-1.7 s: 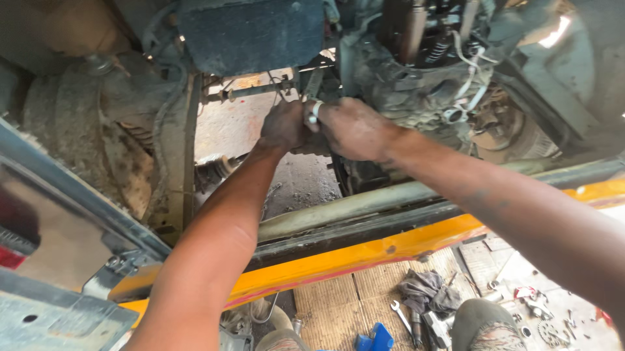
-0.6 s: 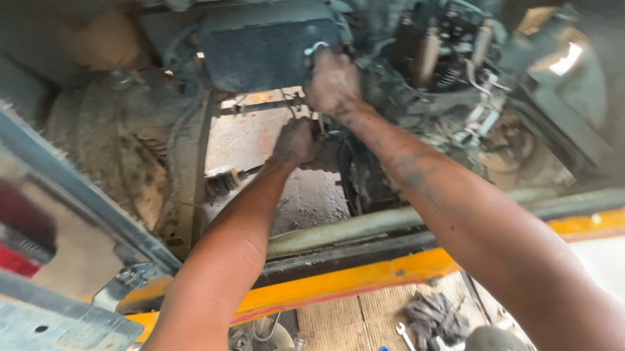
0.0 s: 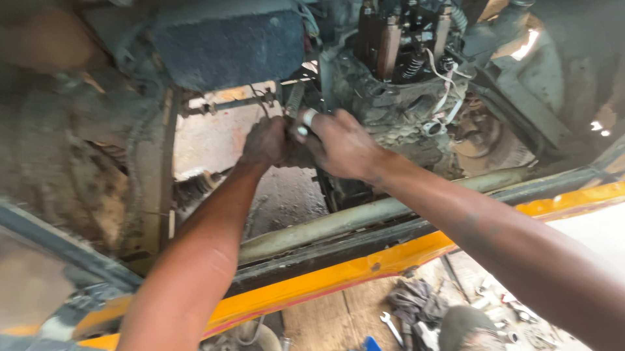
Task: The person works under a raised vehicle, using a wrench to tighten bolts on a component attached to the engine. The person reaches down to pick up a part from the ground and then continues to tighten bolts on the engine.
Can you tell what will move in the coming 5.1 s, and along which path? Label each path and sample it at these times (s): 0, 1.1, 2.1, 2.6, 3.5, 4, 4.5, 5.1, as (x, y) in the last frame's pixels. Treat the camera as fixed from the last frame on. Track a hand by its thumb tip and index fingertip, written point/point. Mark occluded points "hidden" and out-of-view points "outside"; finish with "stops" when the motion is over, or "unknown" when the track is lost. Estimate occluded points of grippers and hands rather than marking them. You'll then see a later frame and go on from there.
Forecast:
long silver ring wrench: (302, 131) (280, 96) (279, 101) (272, 87) (227, 179) (193, 249) (257, 332) (279, 301)
left hand: (296, 143)/(290, 138) (294, 136)/(289, 136) (300, 137)/(295, 138) (290, 135)/(288, 132) (220, 117)/(196, 114) (169, 234)/(174, 228) outside outside
right hand: (305, 133)/(300, 122) (265, 61)/(266, 50) (280, 94)/(276, 88) (264, 73)/(265, 62) (278, 48)/(275, 44) (208, 266)/(200, 242) outside (254, 342)/(250, 328)

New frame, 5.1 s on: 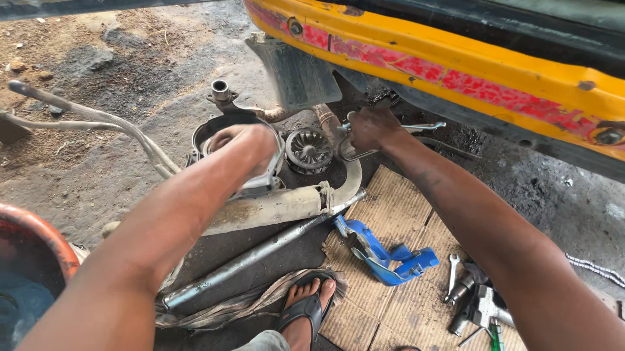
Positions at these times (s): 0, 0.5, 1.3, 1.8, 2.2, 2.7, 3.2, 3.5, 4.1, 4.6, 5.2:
long silver ring wrench: (400, 128) (401, 119) (409, 123) (416, 118) outside outside outside outside outside outside outside
round finned cooling fan: (309, 151) (317, 152) (304, 143) (286, 84) outside outside outside outside outside (587, 19) (587, 15)
gray fan cover with round grille: (234, 156) (237, 137) (237, 137) (237, 137) (237, 137) (237, 137) (237, 137) hidden hidden hidden hidden
left hand: (258, 176)/(251, 164) (312, 146)/(310, 135) (311, 116)/(304, 108) (305, 66)/(339, 63) outside outside (549, 19)/(542, 30) (549, 38)/(565, 42) (572, 27)/(578, 9) (577, 35)/(568, 25) (571, 31)/(576, 32)
right hand: (356, 135)/(359, 127) (366, 122)/(374, 115) (375, 122)/(377, 117) (369, 93)/(372, 89) outside outside outside outside outside outside outside

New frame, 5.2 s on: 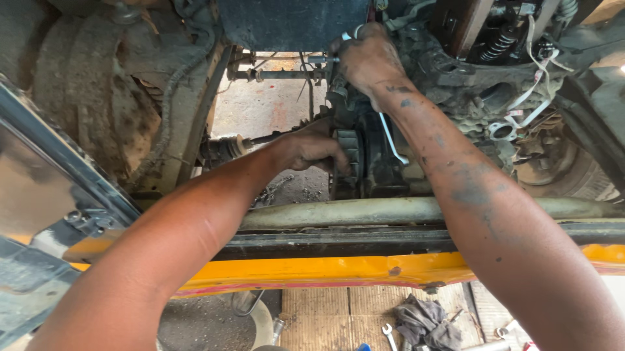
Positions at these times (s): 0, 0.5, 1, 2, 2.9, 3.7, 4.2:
long silver ring wrench: (380, 113) (378, 114) (380, 115) (423, 134) (418, 117) (415, 128) (419, 126)
socket driver with chrome tip: (319, 59) (316, 65) (333, 57) hidden (334, 119) (327, 123) (333, 119)
left hand: (346, 169)/(351, 156) (332, 165)/(332, 126) (351, 167)/(345, 115) (341, 167)/(343, 122) (337, 154)/(341, 126) (337, 153)/(342, 124) (342, 140)/(347, 138)
right hand: (349, 49)/(342, 47) (335, 46)/(349, 42) (349, 47)/(337, 47) (336, 127)/(355, 108) (351, 113)/(353, 98) (354, 138)/(352, 118) (359, 124)/(354, 102)

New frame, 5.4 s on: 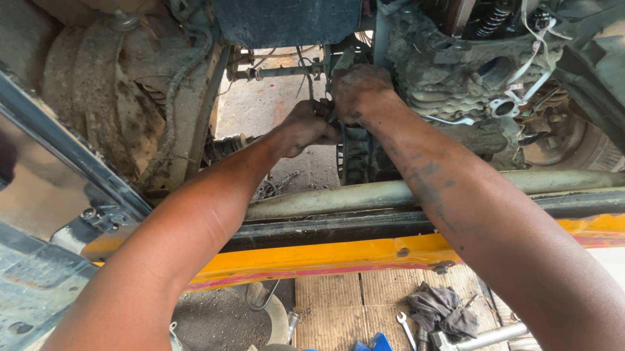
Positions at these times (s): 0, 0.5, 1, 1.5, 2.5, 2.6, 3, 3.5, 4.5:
long silver ring wrench: (418, 114) (416, 114) (417, 115) (417, 116) (422, 122) (422, 129) hidden hidden hidden
socket driver with chrome tip: (331, 107) (330, 108) (329, 108) (328, 108) (313, 134) (313, 138) (313, 134) (318, 138) (321, 135)
left hand: (340, 137)/(335, 116) (337, 139)/(329, 108) (338, 139)/(330, 100) (339, 138)/(334, 99) (306, 128)/(303, 137) (308, 133)/(308, 138) (311, 129)/(328, 128) (312, 131)/(336, 133) (317, 148)/(320, 126)
right hand: (352, 114)/(353, 91) (352, 116)/(353, 75) (352, 117)/(352, 92) (346, 115)/(352, 96) (332, 108)/(341, 100) (316, 108)/(329, 105) (325, 68)/(332, 64) (303, 55)/(331, 47) (302, 49)/(327, 41)

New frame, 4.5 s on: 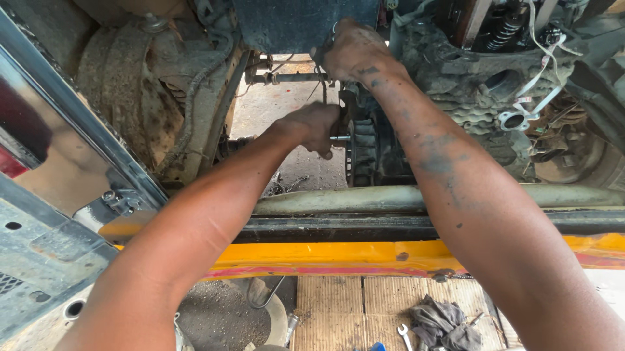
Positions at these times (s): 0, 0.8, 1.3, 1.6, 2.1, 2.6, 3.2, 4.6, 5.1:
socket driver with chrome tip: (330, 138) (330, 139) (332, 141) (333, 154) (334, 174) (334, 176) (332, 170) (332, 177) (334, 175)
left hand: (325, 152)/(329, 130) (318, 142)/(324, 131) (318, 147)/(322, 137) (328, 146)/(329, 148) (322, 175)/(326, 178) (327, 179)/(349, 170) (321, 170)/(348, 168) (321, 183)/(323, 172) (324, 187)/(322, 175)
right hand: (316, 55)/(342, 48) (325, 61)/(346, 47) (316, 67)/(342, 66) (315, 66)/(343, 64) (325, 72)/(343, 69) (316, 73)/(344, 64) (317, 71)/(343, 69) (314, 73)/(343, 58) (315, 71)/(343, 58)

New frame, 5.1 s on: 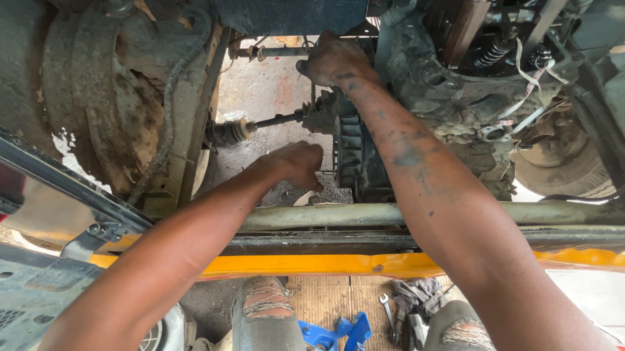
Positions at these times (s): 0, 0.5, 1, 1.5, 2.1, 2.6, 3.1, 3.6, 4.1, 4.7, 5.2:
socket driver with chrome tip: (320, 172) (320, 173) (321, 175) (320, 175) (321, 176) (321, 172) (324, 170) (327, 170) (325, 172) (313, 142) (324, 154)
left hand: (311, 184)/(308, 171) (310, 177)/(317, 169) (308, 180)/(306, 168) (308, 182)/(310, 172) (308, 177)/(312, 169) (311, 176)/(315, 164) (316, 182)/(317, 164) (309, 176)/(318, 169) (311, 176)/(312, 167) (301, 147)/(303, 138) (317, 157)/(337, 150)
right hand: (297, 64)/(328, 46) (298, 64)/(329, 48) (296, 66)/(327, 50) (297, 65)/(326, 48) (296, 66)/(326, 50) (297, 66)/(328, 47) (297, 63)/(325, 53) (295, 63)/(325, 51) (295, 63)/(324, 58) (297, 66)/(329, 50) (303, 63)/(331, 53)

